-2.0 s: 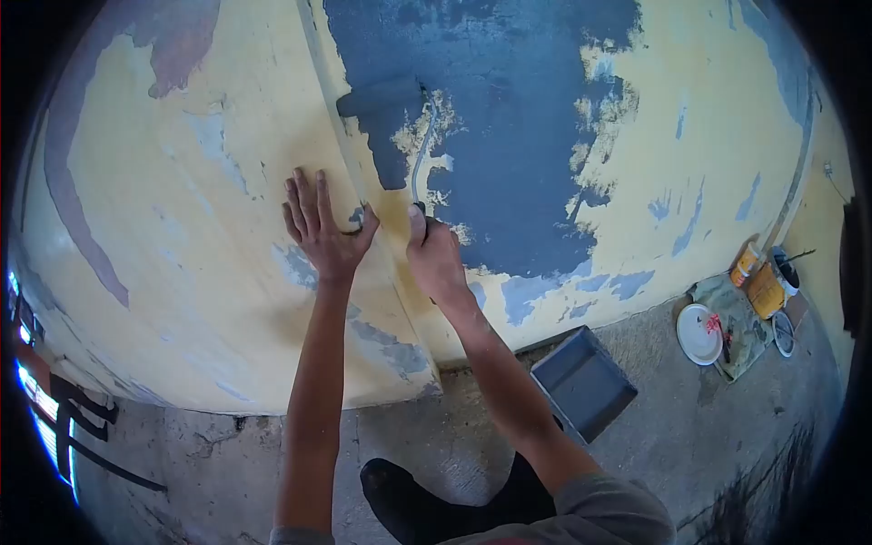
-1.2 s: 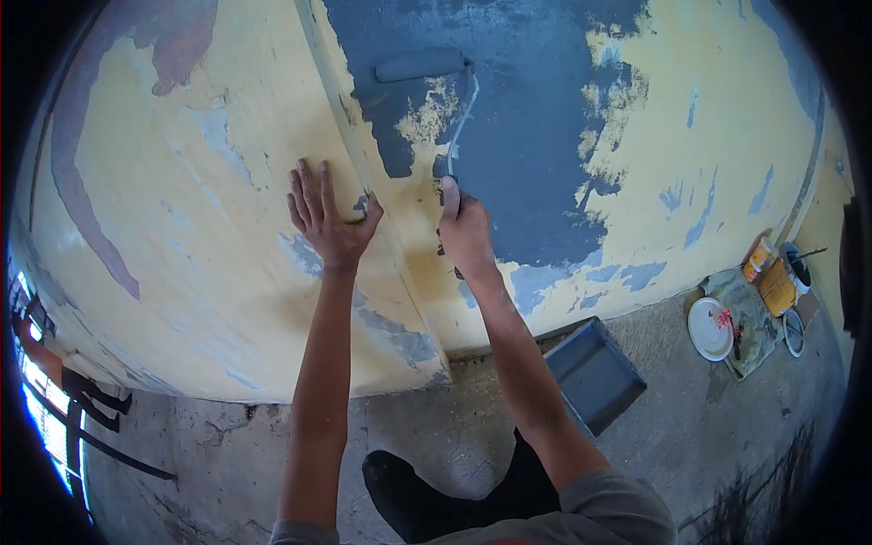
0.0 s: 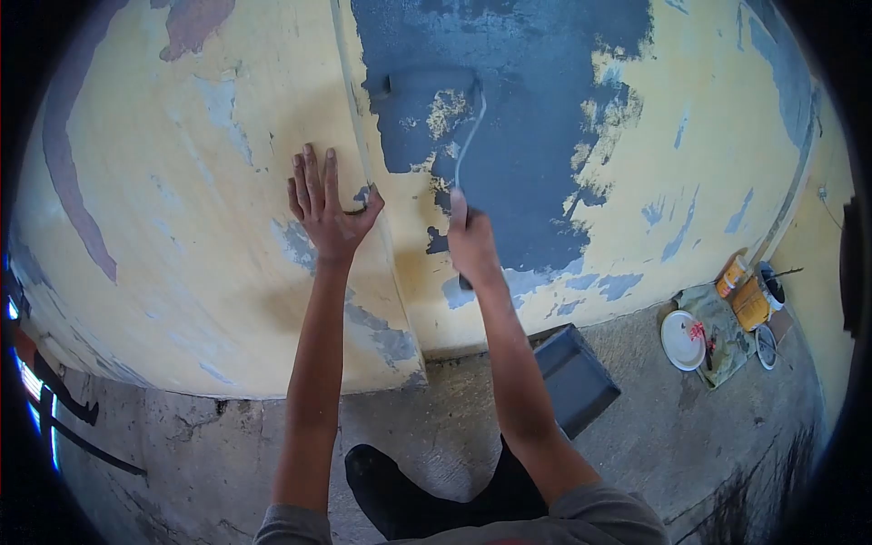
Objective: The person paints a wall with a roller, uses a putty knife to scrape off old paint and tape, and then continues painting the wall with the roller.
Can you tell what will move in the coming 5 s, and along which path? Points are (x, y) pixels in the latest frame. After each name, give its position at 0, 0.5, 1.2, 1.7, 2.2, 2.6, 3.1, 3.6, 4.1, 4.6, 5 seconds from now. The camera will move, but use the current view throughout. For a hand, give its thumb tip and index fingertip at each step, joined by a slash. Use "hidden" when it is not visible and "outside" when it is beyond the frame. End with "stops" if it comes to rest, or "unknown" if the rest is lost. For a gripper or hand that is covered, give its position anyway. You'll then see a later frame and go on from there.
paint roller with wire frame and black handle: (432, 82) (428, 104) (477, 188) (538, 181) (450, 73) (451, 91) (453, 87) (454, 110) (526, 173) (495, 335) (498, 182)
left hand: (372, 184)/(332, 149) (369, 184)/(330, 151) (368, 187)/(330, 153) (372, 193)/(332, 157) (367, 188)/(330, 153) (368, 189)/(333, 155) (367, 187)/(334, 152) (369, 188)/(333, 153) (374, 187)/(334, 154) (381, 231)/(342, 188) (356, 311)/(350, 304)
right hand: (455, 194)/(446, 227) (461, 213)/(463, 240) (495, 286)/(495, 308) (547, 308)/(541, 315) (470, 205)/(479, 216) (463, 222)/(476, 230) (465, 217)/(477, 228) (462, 232)/(473, 239) (527, 326)/(526, 327) (497, 431)/(499, 430) (565, 297)/(561, 286)

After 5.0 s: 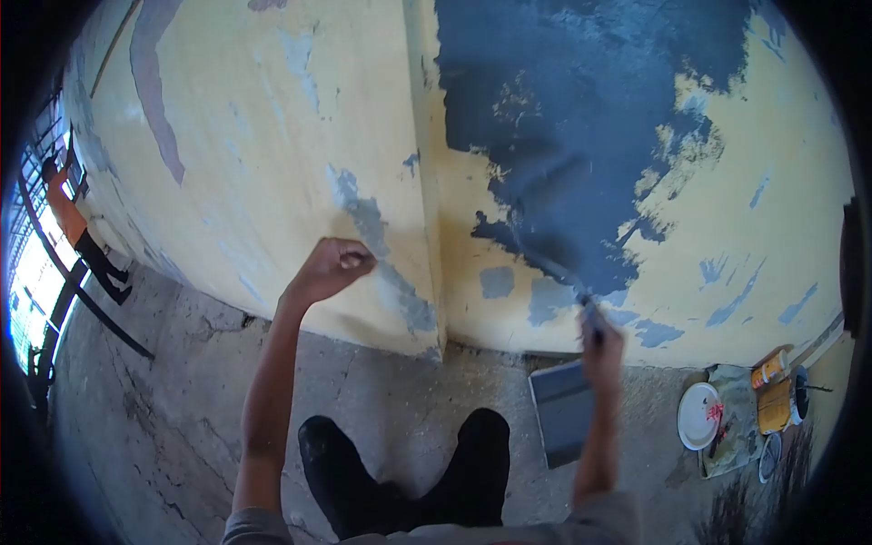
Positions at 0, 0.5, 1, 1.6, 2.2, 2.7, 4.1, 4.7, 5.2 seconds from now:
paint roller with wire frame and black handle: (552, 184) (482, 93) (466, 91) (476, 100) (503, 106) (513, 131) (568, 415) (557, 423) (601, 415)
left hand: (375, 265)/(374, 257) (437, 208)/(408, 149) (421, 203)/(421, 163) (426, 204)/(425, 173) (429, 208)/(416, 171) (430, 210)/(413, 170) (418, 215)/(383, 171) (445, 223)/(398, 171) (456, 226)/(415, 169)
right hand: (583, 321)/(584, 309) (611, 154)/(628, 150) (574, 149)/(593, 142) (580, 190)/(596, 184) (511, 236)/(515, 248) (487, 250)/(493, 258) (545, 450)/(531, 462) (529, 439)/(515, 441) (574, 426)/(557, 426)

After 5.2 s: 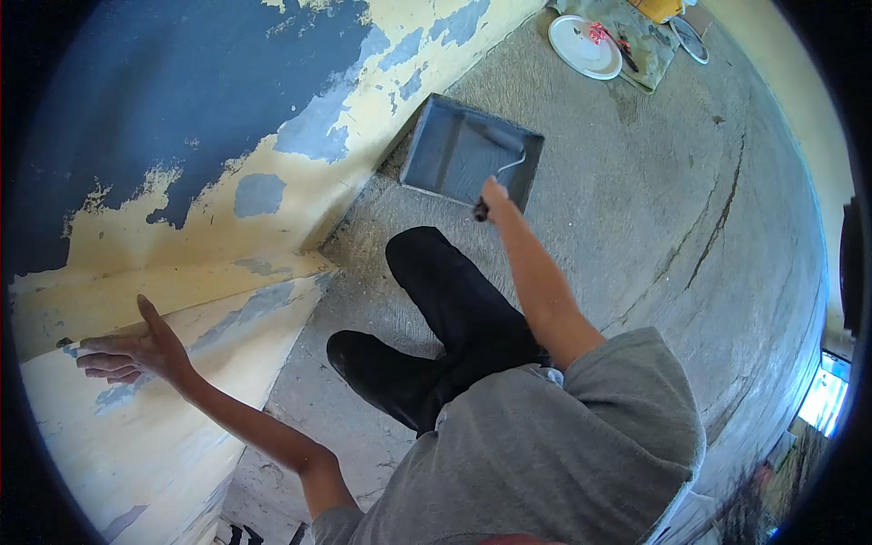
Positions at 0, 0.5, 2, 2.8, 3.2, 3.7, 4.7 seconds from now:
paint roller with wire frame and black handle: (501, 139) (509, 168) (506, 186) (440, 165) (497, 192) (435, 153) (440, 160)
left hand: (144, 287)/(80, 340) (146, 287)/(84, 341) (163, 290)/(90, 339) (162, 301)/(97, 340) (162, 292)/(87, 340) (161, 292)/(86, 340) (163, 307)/(114, 328)
right hand: (491, 173)/(478, 190) (549, 205)/(558, 222) (564, 204)/(577, 209) (495, 179)/(512, 185) (550, 209)/(568, 214) (487, 160)/(507, 161) (501, 170)/(520, 174)

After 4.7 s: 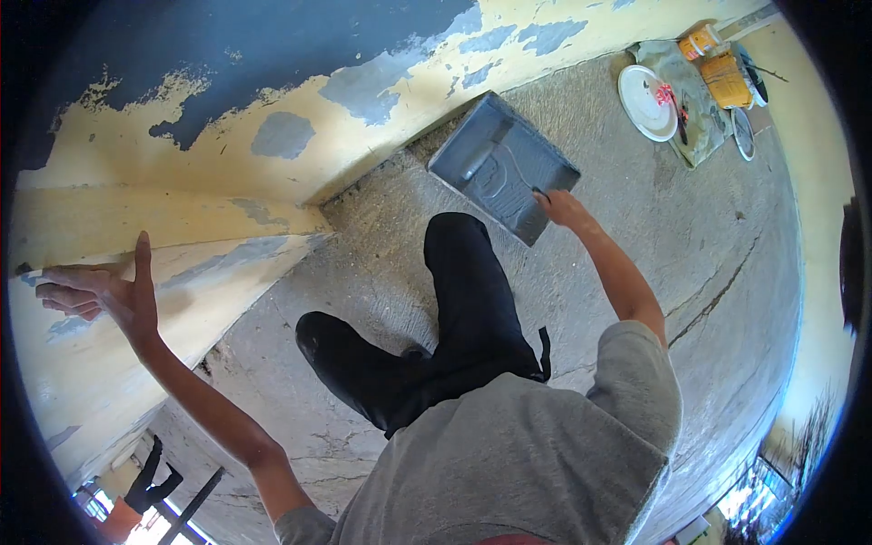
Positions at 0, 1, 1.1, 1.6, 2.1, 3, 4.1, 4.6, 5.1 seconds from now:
paint roller with wire frame and black handle: (477, 161) (519, 191) (494, 174) (507, 185) (540, 215) (81, 78) hidden (155, 84) hidden
left hand: (142, 235)/(82, 246) (138, 230)/(78, 243) (139, 235)/(83, 242) (146, 230)/(65, 249) (148, 222)/(48, 262) (142, 250)/(65, 259) (139, 259)/(67, 257) (146, 256)/(69, 255) unknown
right hand: (534, 194)/(549, 204) (572, 223)/(586, 231) (550, 202)/(566, 211) (559, 219)/(573, 227) (586, 260)/(598, 269) (238, 208)/(256, 199) (117, 179)/(148, 171) (322, 180)/(347, 160) unknown

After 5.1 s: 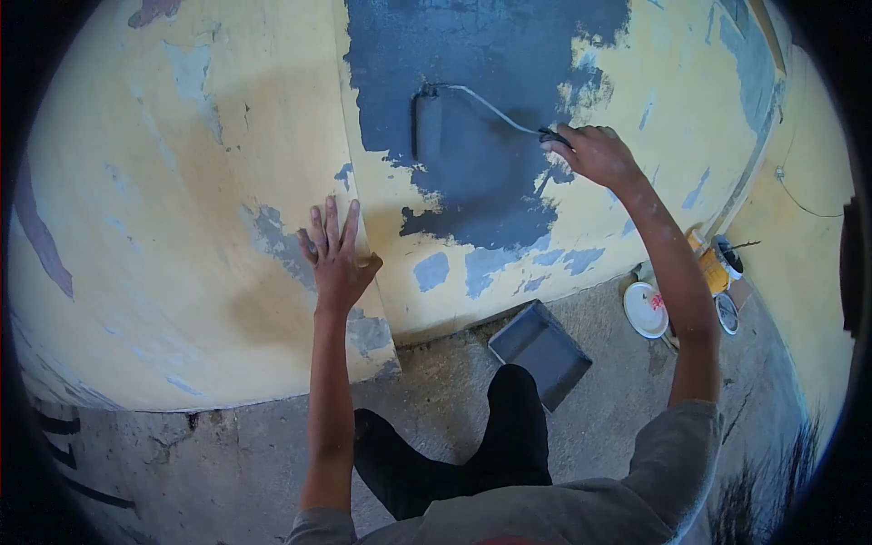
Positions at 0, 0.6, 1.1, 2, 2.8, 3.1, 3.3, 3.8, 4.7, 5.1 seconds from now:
paint roller with wire frame and black handle: (428, 128) (464, 124) (452, 127) (445, 58) (441, 120) (442, 96) (442, 145) (496, 83) (480, 107) (477, 115)
right hand: (549, 146)/(567, 136) (573, 156)/(588, 142) (562, 172)/(578, 162) (463, 184)/(472, 205) (469, 234)/(475, 253) (468, 209)/(471, 229) (470, 252)/(475, 270) (514, 202)/(509, 216) (513, 221)/(514, 220) (511, 225)/(509, 223)

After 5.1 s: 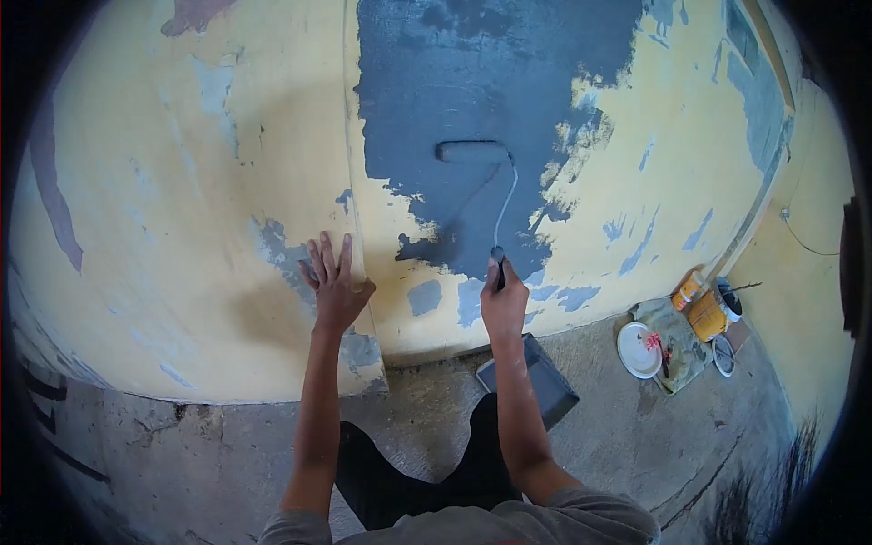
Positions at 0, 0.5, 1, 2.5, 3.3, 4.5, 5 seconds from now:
paint roller with wire frame and black handle: (473, 153) (476, 114) (451, 122) (404, 160) (402, 194) (403, 232) (404, 271)
left hand: (368, 284)/(345, 238) (368, 292)/(345, 244) (348, 197)/(327, 163) (354, 198)/(327, 164) stops
right hand: (496, 259)/(496, 257) (496, 238)/(493, 251) (458, 239)/(454, 242) (422, 269)/(420, 262) (422, 292)/(418, 312) (419, 323)/(417, 340) (420, 353)/(420, 368)

